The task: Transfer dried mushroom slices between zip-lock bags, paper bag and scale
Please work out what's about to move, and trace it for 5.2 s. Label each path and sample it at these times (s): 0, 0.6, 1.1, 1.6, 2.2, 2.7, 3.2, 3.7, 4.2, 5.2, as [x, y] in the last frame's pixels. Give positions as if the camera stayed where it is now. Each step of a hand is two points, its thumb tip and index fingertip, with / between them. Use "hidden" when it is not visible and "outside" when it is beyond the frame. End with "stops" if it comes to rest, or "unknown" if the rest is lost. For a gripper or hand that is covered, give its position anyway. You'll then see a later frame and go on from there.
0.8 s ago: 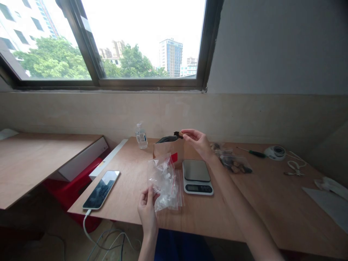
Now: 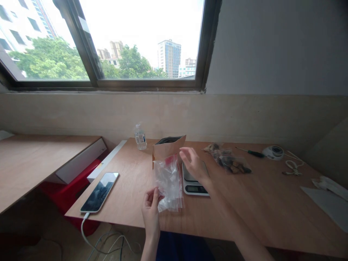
clear zip-lock bag: [166, 180] [184, 187] [171, 188] [170, 191] [169, 193] [169, 193] [169, 193] [169, 193] hidden hidden
clear zip-lock bag: [237, 165] [237, 165] [237, 165] [238, 164] [203, 192] [197, 198] [192, 188] [189, 176] [175, 175] hidden
left hand: [158, 190]/[158, 189] [162, 184]/[168, 183] [166, 171]/[164, 175] [178, 191]/[176, 180] [196, 193]/[197, 196] [193, 192]/[194, 195] [192, 190]/[192, 200] [182, 190]/[175, 176] [174, 183]/[167, 171] unknown
right hand: [182, 152]/[180, 150] [186, 161]/[186, 164] [201, 169]/[199, 168] [232, 169]/[230, 166] [214, 173]/[213, 167] [196, 196]/[194, 196] [202, 178]/[200, 182] [196, 157]/[193, 159] [180, 184]/[176, 174] [181, 139]/[181, 133]

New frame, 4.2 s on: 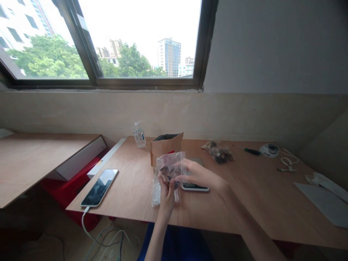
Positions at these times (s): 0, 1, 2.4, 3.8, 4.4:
clear zip-lock bag: [171, 169] hidden hidden [164, 178] [160, 176]
brown dried mushroom slice: hidden hidden hidden [174, 164] [169, 135]
right hand: [176, 178]/[172, 169] [177, 136]/[177, 130] [168, 176]/[168, 173] [174, 167]/[172, 168] [169, 135]/[167, 136]

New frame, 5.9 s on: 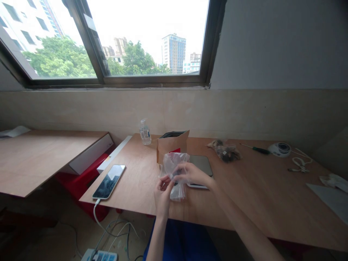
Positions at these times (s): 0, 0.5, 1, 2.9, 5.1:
clear zip-lock bag: [173, 171] [164, 169] [168, 171] [172, 181] [166, 189]
clear zip-lock bag: [229, 153] [229, 153] [229, 153] hidden [182, 170]
dark dried mushroom slice: [178, 173] [186, 132] hidden hidden hidden
left hand: [174, 180]/[171, 176] [161, 179]/[158, 177] [163, 181]/[162, 178] [175, 184]/[178, 177] [181, 180]/[172, 170]
right hand: [174, 179]/[173, 176] [185, 132]/[185, 130] [179, 134]/[176, 131] unknown

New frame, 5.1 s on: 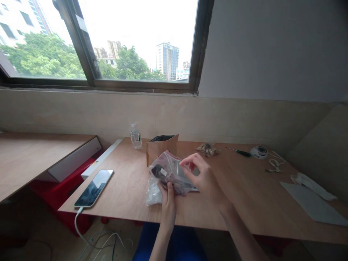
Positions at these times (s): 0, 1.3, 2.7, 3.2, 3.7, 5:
clear zip-lock bag: [170, 173] [166, 170] [159, 176] [159, 176] [159, 175] [156, 174]
large tan dried mushroom slice: hidden [170, 162] [160, 137] [161, 141] hidden hidden
left hand: [168, 183]/[161, 173] [158, 173]/[158, 167] [151, 177]/[149, 174] unknown
right hand: [183, 168]/[181, 168] [168, 165]/[168, 163] [161, 133]/[158, 132] [165, 135]/[160, 137] [172, 142]/[163, 142] [163, 131]/[166, 133]

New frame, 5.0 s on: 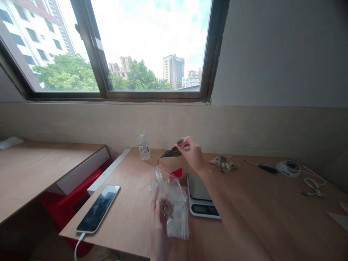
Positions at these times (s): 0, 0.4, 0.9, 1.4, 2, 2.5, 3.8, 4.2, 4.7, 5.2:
clear zip-lock bag: [167, 196] [167, 192] [169, 190] [173, 185] [169, 184] [168, 191] [172, 204] [170, 209] [172, 214] [172, 214]
clear zip-lock bag: [226, 165] [226, 165] [226, 165] [226, 165] [226, 165] [226, 165] [228, 164] [228, 164] [224, 215] [209, 217]
brown dried mushroom slice: [178, 146] [171, 150] hidden hidden hidden hidden hidden hidden hidden hidden
brown dried mushroom slice: [166, 207] [167, 202] [168, 200] [172, 197] [186, 157] hidden hidden hidden hidden hidden
left hand: [159, 200]/[154, 190] [162, 200]/[156, 188] [168, 202]/[157, 187] [176, 203]/[166, 186] [168, 203]/[160, 191] [168, 207]/[159, 193] [169, 190]/[161, 183] [174, 208]/[173, 196] [210, 213]/[208, 217] [201, 213]/[201, 223]
right hand: [176, 146]/[180, 148] [176, 154]/[171, 156] [180, 153]/[174, 156] [182, 187]/[178, 187] [187, 159]/[184, 156] [185, 164]/[181, 158] [221, 169]/[221, 168] [235, 167]/[233, 167] [234, 197]/[233, 189] [204, 218]/[201, 221]

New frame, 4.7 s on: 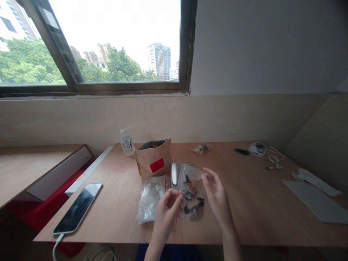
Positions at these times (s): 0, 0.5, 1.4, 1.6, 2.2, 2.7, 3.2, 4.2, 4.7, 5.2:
clear zip-lock bag: [192, 194] [178, 198] [186, 187] [182, 187] [162, 186] [156, 188] [146, 186] [146, 183] [135, 186] [144, 184]
dark dried mushroom slice: hidden hidden hidden hidden hidden [165, 174] [145, 147] hidden hidden hidden
pale dried mushroom slice: hidden hidden hidden hidden hidden hidden hidden [156, 180] [159, 141] hidden
left hand: [183, 195]/[182, 198] [175, 196]/[176, 205] [168, 200]/[173, 205] [163, 197]/[168, 184] [157, 195]/[156, 184] [149, 193]/[149, 183] [140, 191]/[143, 183] [149, 195]/[143, 180] [136, 196]/[132, 183] [145, 195]/[138, 181]
right hand: [204, 178]/[205, 172] [178, 200]/[176, 203] [202, 172]/[200, 174] [197, 171]/[193, 175] [171, 189]/[170, 179] [167, 175]/[166, 173] [151, 147]/[148, 146] [156, 185]/[153, 178] [160, 144]/[160, 143] [156, 168]/[151, 171]

